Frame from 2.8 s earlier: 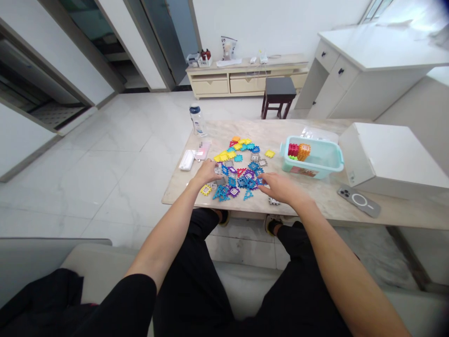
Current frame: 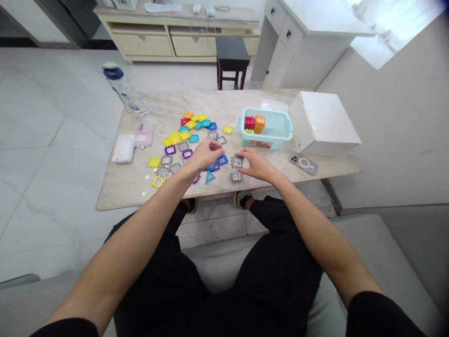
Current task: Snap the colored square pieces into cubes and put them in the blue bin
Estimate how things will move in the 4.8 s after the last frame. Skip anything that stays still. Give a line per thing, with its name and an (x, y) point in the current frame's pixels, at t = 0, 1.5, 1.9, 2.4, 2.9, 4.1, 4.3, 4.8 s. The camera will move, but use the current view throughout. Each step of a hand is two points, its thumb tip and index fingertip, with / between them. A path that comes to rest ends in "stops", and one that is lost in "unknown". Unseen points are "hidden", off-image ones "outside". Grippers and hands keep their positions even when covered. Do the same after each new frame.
gray square piece with white center: (237, 162) (237, 177) stops
gray square piece with white center: hidden hidden hidden hidden (174, 171) (180, 141) (184, 145) (215, 156)
left hand: (226, 152)/(221, 150) (200, 146)/(189, 127) (198, 145)/(184, 123) (186, 140)/(186, 133) (172, 169)/(172, 159) (176, 136)/(178, 137) (179, 138)/(188, 137) (217, 155)/(218, 154)
right hand: (239, 171)/(233, 160) (241, 182)/(237, 174) (242, 184)/(236, 172) (236, 177)/(232, 167) (224, 170)/(224, 166) (223, 169)/(224, 165) (222, 169)/(223, 166) (215, 164)/(210, 148)

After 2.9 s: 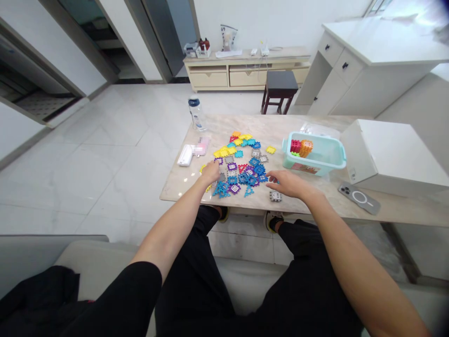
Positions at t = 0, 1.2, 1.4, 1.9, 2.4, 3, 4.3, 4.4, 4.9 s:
gray square piece with white center: (220, 177) (233, 153) (236, 157) (263, 169) (280, 188) (278, 193) stops
left hand: (219, 175)/(220, 166) (231, 148)/(232, 149) (234, 150)/(240, 150) (265, 169)/(265, 168) (261, 174)/(259, 171) (257, 176)/(256, 175) stops
right hand: (267, 184)/(267, 181) (267, 183)/(266, 180) (266, 183)/(266, 180) (261, 176)/(258, 162) (278, 193)/(275, 183) (279, 199)/(276, 189) stops

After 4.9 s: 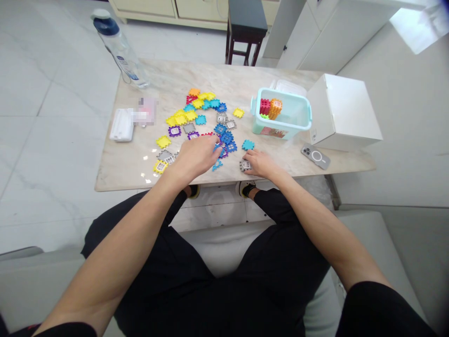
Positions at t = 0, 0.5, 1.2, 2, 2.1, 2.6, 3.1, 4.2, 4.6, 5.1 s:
gray square piece with white center: (164, 155) (164, 155) (164, 157) (164, 159) (164, 158) (169, 158) (182, 131) (159, 155) stops
plain gray square piece: hidden hidden hidden (181, 158) (181, 158) (181, 158) (181, 158) (181, 158) (181, 157) (180, 144)
left hand: (221, 150)/(217, 148) (221, 149)/(218, 146) (209, 129)/(206, 127) (166, 161)/(164, 152) (167, 161)/(163, 149) (170, 164)/(165, 156) (189, 134)/(187, 133) (160, 159)/(157, 151) (180, 165)/(175, 153) (182, 157)/(176, 151)
right hand: (246, 171)/(244, 162) (245, 170)/(244, 161) (235, 171)/(232, 150) (204, 158)/(205, 150) (206, 157)/(206, 151) (213, 157)/(214, 152) (207, 145)/(205, 134) (198, 128)/(195, 125) (244, 117)/(240, 119) (258, 131)/(254, 131)

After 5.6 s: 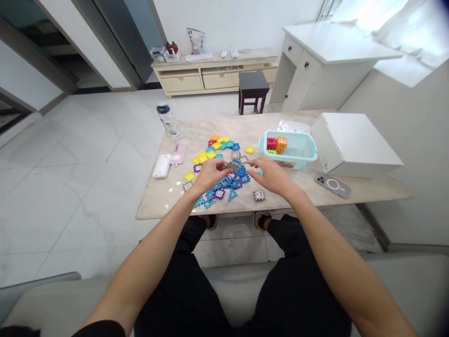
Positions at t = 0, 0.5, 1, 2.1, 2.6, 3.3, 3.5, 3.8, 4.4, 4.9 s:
stack of gray square pieces: (259, 196) (259, 196) (259, 196) (259, 196) (259, 196) (259, 196) (259, 196) (261, 194) (258, 178) (252, 180)
plain gray square piece: (231, 167) (236, 182) (262, 186) (261, 193) (261, 193) (261, 193) (261, 193) (261, 192) hidden hidden
left hand: (235, 170)/(228, 173) (229, 181)/(234, 180) (233, 169)/(234, 165) (230, 168)/(232, 166) (230, 168)/(233, 165) (231, 168)/(233, 166) (230, 168)/(233, 166) (228, 167)/(229, 165) (251, 186)/(246, 168) (259, 189)/(257, 170)
right hand: (248, 170)/(245, 167) (236, 192)/(232, 171) (264, 194)/(259, 183) (265, 200)/(259, 191) (263, 201)/(263, 192) (262, 200)/(261, 191) (262, 200)/(262, 192) (262, 200)/(263, 192) (252, 178)/(253, 180) (248, 177)/(248, 182)

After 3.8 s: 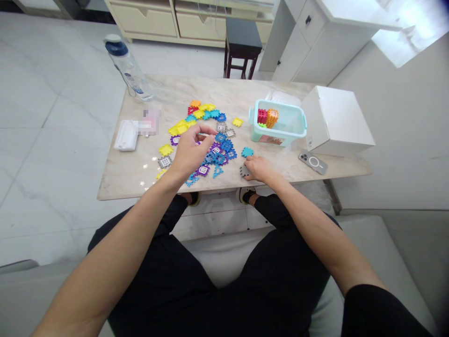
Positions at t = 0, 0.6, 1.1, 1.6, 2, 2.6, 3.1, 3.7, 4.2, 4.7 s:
stack of gray square pieces: (246, 171) (249, 153) (245, 154) (248, 155) (248, 158) (246, 157) (245, 157) (246, 158) stops
left hand: (213, 139)/(215, 136) (240, 162)/(234, 142) (249, 166)/(248, 143) (249, 169)/(250, 147) (251, 171)/(251, 146) (251, 170)/(251, 147) (248, 170)/(250, 146) (248, 172)/(251, 147) (244, 168)/(251, 148) (241, 172)/(251, 145)
right hand: (247, 177)/(248, 170) (241, 153)/(241, 156) (239, 151)/(236, 157) (244, 148)/(237, 156) (242, 149)/(236, 156) (240, 156)/(234, 159) (243, 153)/(234, 159) (245, 152)/(235, 162) (240, 163)/(234, 168) (236, 166)/(233, 168)

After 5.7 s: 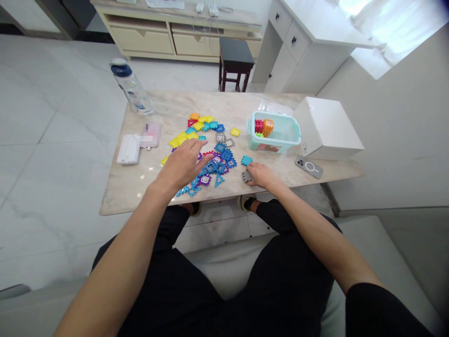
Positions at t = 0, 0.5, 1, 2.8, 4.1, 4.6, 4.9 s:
gray square piece with white center: (220, 137) (220, 137) (220, 137) (218, 137) (256, 171) (251, 176) (251, 176)
left hand: (212, 156)/(210, 145) (211, 158)/(211, 150) (209, 163)/(209, 157) (226, 139)/(221, 140) (236, 173)/(245, 167) (240, 171)/(245, 166) (236, 170)/(240, 166)
right hand: (249, 182)/(249, 173) (251, 184)/(248, 172) (254, 187)/(250, 172) (249, 160)/(247, 155) (256, 177)/(252, 166) (253, 181)/(250, 174) (252, 182)/(249, 175)

